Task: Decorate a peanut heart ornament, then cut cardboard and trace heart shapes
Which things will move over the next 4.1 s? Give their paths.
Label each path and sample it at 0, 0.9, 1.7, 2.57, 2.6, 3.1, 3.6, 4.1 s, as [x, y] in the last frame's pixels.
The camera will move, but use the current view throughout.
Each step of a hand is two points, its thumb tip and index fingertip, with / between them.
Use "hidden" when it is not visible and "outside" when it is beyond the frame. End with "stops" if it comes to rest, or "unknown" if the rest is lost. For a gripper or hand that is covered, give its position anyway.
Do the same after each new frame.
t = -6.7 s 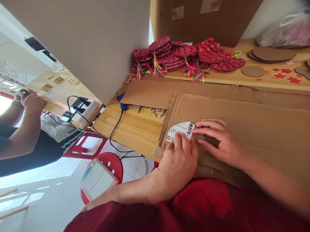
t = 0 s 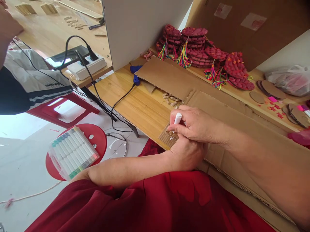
white marker pen: [177, 121] [168, 120] [173, 117] [178, 111] [178, 111] [181, 108] stops
left hand: [197, 145]/[202, 135] [198, 144]/[199, 137] [198, 144]/[197, 139] [200, 143]/[197, 137] [200, 144]/[197, 137] [201, 144]/[199, 135] [201, 143]/[197, 135] [201, 144]/[197, 138]
right hand: [169, 127]/[175, 126] [164, 126]/[170, 125] [166, 125]/[173, 124] [170, 116]/[176, 116] [170, 116]/[176, 116] [172, 113]/[177, 113] stops

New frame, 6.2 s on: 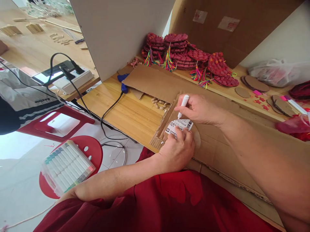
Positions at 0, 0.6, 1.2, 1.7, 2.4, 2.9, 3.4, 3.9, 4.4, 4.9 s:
white marker pen: [183, 106] [184, 105] [195, 106] [200, 108] [199, 108] [202, 110] [205, 113] [208, 116] [215, 125] [218, 127]
right hand: [174, 108]/[181, 110] [175, 107]/[181, 110] [186, 108]/[193, 112] [191, 109]/[197, 113] [191, 109]/[196, 113] [195, 110]/[199, 114] [197, 113]/[202, 117] [200, 115]/[204, 120] [206, 125]/[210, 129] [209, 127]/[211, 131]

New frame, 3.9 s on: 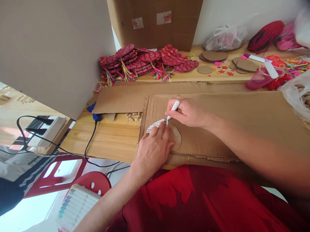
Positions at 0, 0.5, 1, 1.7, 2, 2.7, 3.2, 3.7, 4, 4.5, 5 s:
white marker pen: [172, 110] [181, 116] [185, 117] [170, 108] [175, 111] [190, 127] [188, 124] [192, 148] [194, 144] [194, 130] [193, 145]
right hand: [165, 113]/[172, 115] [174, 120]/[179, 122] [176, 120]/[181, 123] [164, 111]/[171, 112] [169, 114]/[176, 115] [181, 130]/[187, 133] [178, 126]/[184, 128] [180, 151]/[186, 153] [184, 146]/[188, 150] [183, 132]/[189, 136] [181, 146]/[188, 150]

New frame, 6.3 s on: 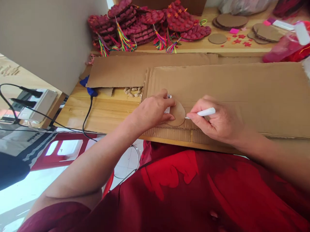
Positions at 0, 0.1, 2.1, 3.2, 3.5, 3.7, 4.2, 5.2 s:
white marker pen: [201, 113] [199, 116] hidden [174, 125] [173, 127] [172, 127] [160, 128] [173, 118]
left hand: [171, 117]/[173, 105] [170, 117]/[173, 105] [169, 110]/[176, 105] [170, 115]/[175, 105] [170, 115]/[175, 105] [170, 114]/[175, 105] [168, 111]/[175, 106] [170, 114]/[175, 104]

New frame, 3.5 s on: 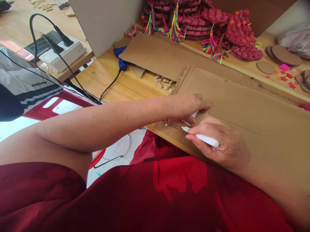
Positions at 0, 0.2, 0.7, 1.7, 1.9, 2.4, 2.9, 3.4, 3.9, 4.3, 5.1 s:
white marker pen: [201, 137] [201, 136] [188, 132] [207, 128] [201, 130] [202, 134] [206, 135] [216, 144] [213, 143] [228, 145] [232, 143]
left hand: [193, 122]/[202, 114] [193, 121]/[202, 114] [195, 118]/[202, 116] [193, 121]/[202, 113] [193, 118]/[202, 114] [194, 124]/[203, 113] [191, 122]/[196, 116] [191, 124]/[194, 116] stops
right hand: [189, 136]/[193, 137] [188, 134]/[193, 139] [177, 131]/[183, 136] [194, 127]/[198, 131] [187, 129]/[193, 133] [189, 132]/[195, 136] [192, 134]/[195, 137] [201, 142]/[204, 143] [200, 142]/[202, 143] [212, 142]/[214, 145] [218, 140]/[218, 143]

